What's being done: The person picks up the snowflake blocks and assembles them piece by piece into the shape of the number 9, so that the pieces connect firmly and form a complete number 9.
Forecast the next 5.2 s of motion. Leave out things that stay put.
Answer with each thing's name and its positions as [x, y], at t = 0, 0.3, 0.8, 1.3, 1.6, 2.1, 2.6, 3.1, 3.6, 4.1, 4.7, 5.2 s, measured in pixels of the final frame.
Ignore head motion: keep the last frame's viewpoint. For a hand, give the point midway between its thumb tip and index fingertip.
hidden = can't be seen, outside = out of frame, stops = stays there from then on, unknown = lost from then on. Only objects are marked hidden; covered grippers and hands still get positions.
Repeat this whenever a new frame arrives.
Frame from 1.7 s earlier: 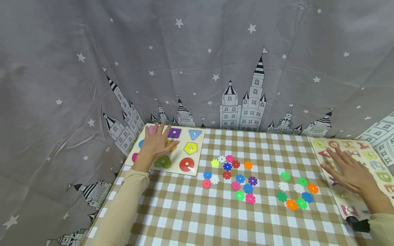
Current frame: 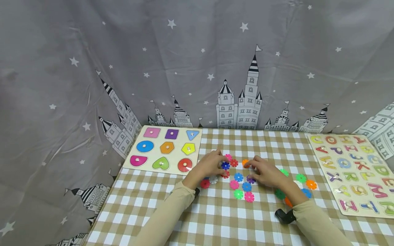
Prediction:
red snowflake block: [226, 174] [226, 174] [226, 174] [226, 175] [226, 175] [226, 171] [228, 161] [226, 158] [230, 160] stops
blue snowflake block: [247, 187] [247, 187] [247, 187] [247, 185] [247, 183] [248, 175] [245, 164] [241, 161] [239, 161] [240, 161] [239, 162] [237, 163]
left hand: [220, 168] [220, 169] [221, 173] [220, 176] [219, 176] [221, 170] [222, 161] [221, 157] [226, 160] stops
right hand: [238, 172] [237, 173] [239, 177] [238, 183] [238, 183] [239, 173] [237, 162] [232, 160] [231, 160] stops

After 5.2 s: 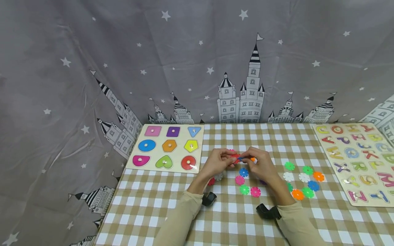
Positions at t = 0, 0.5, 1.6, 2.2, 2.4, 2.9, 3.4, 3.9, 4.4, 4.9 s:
red snowflake block: [235, 158] [232, 155] [223, 154] [222, 150] [223, 150] [224, 151] [224, 152] [223, 152] [222, 153] [220, 153]
blue snowflake block: [241, 159] [239, 157] [230, 152] [230, 151] [231, 152] [234, 154] [234, 154] [234, 155] [232, 152] [223, 149]
blue snowflake block: [244, 172] [244, 172] [244, 173] [246, 156] [244, 155] [242, 155] [241, 154] [240, 156] [239, 153] [230, 149]
left hand: [229, 156] [228, 154] [219, 150] [221, 151] [222, 150] [224, 153] [226, 155] [226, 156] [224, 153] [220, 147]
right hand: [234, 159] [233, 154] [235, 172] [237, 155] [235, 155] [233, 154] [232, 154] [231, 155] [234, 153] [252, 170]

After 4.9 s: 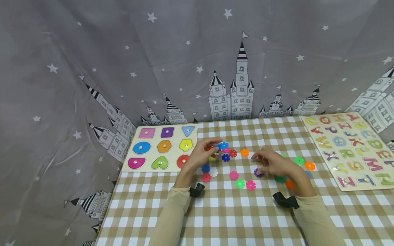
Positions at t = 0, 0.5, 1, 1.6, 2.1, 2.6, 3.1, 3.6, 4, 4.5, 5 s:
blue snowflake block: [217, 146] [217, 147] [218, 149] [219, 150] [219, 150] [221, 150] [223, 150] [223, 151] [223, 152] hidden hidden
purple snowflake block: [259, 172] [259, 172] [255, 168] [251, 167] [250, 164] [238, 153] [237, 149] [236, 150] [236, 150] [227, 146] [228, 146]
left hand: [213, 144] [215, 146] [217, 149] [218, 150] [218, 150] [220, 149] [223, 150] [223, 150] [223, 151] [217, 145] [217, 148]
right hand: [246, 165] [250, 172] [248, 169] [243, 167] [242, 164] [231, 154] [230, 152] [229, 153] [229, 152] [225, 167] [224, 174]

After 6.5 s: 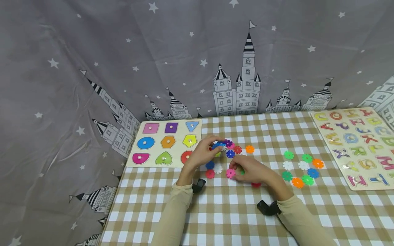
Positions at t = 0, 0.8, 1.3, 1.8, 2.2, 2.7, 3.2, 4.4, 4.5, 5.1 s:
purple snowflake block: [228, 143] [232, 146] [233, 147] [231, 147] [232, 147] [233, 148] [234, 149] [227, 147] stops
pink snowflake block: [231, 173] [241, 148] [241, 148] [239, 149] [238, 150] [239, 151] [240, 151] [233, 147] stops
green snowflake block: [243, 172] [243, 172] [243, 172] [243, 172] [243, 172] [243, 172] [243, 172] [243, 172] [243, 172] [252, 176]
left hand: [217, 144] [221, 147] [223, 148] [223, 147] [223, 147] [224, 148] [226, 149] [221, 147] stops
right hand: [224, 172] [234, 147] [235, 147] [232, 147] [231, 148] [232, 149] [232, 147] [236, 161] [236, 165] [237, 176]

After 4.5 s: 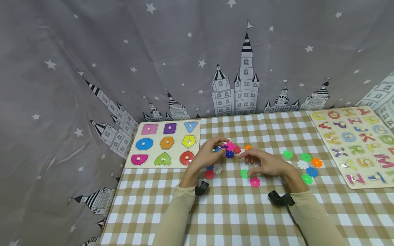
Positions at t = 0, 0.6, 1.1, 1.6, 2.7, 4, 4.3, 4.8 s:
red snowflake block: hidden [214, 166] [214, 167] [216, 169] [219, 172] [215, 173] stops
pink snowflake block: [231, 147] [230, 147] [229, 146] [230, 148] [232, 151] [225, 150] stops
green snowflake block: [244, 174] [246, 174] [250, 154] [247, 148] [241, 151] [234, 148] stops
pink snowflake block: [255, 182] [255, 182] [255, 182] [255, 182] [255, 182] [255, 182] [256, 177] [257, 168]
left hand: [220, 146] [220, 146] [220, 147] [223, 149] [226, 151] [222, 150] stops
right hand: [235, 165] [237, 176] [240, 156] [239, 150] [231, 152] [242, 177] [243, 177] [242, 167]

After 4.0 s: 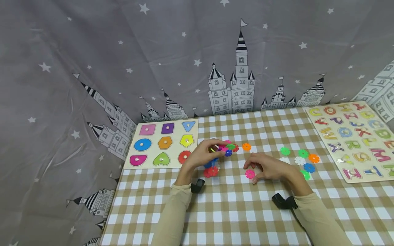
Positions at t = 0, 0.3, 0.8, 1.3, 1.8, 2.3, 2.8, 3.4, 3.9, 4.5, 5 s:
red snowflake block: [213, 172] [212, 172] [213, 173] [214, 174] [215, 175] [217, 176] [221, 178] [222, 175] [221, 177] stops
blue snowflake block: [213, 163] [213, 163] [214, 164] [214, 166] [215, 167] [217, 168] [219, 170] [218, 170] [217, 172] stops
blue snowflake block: hidden hidden hidden hidden hidden [218, 164] [220, 166] [214, 164] [213, 166] stops
pink snowflake block: [222, 148] [222, 148] [222, 151] [224, 151] [226, 152] [227, 153] [226, 152] [213, 151] [214, 151] hidden hidden
green snowflake block: [231, 146] [230, 146] [230, 148] [233, 150] [234, 151] [234, 151] [233, 151] [221, 147] [221, 149] stops
pink snowflake block: [251, 174] [250, 174] [251, 165] [244, 151] [243, 151] [243, 152] [242, 150] [228, 145] stops
right hand: [240, 175] [241, 175] [240, 165] [236, 150] [234, 150] [234, 151] [232, 150] [238, 141] [236, 145] [237, 149] [236, 145]

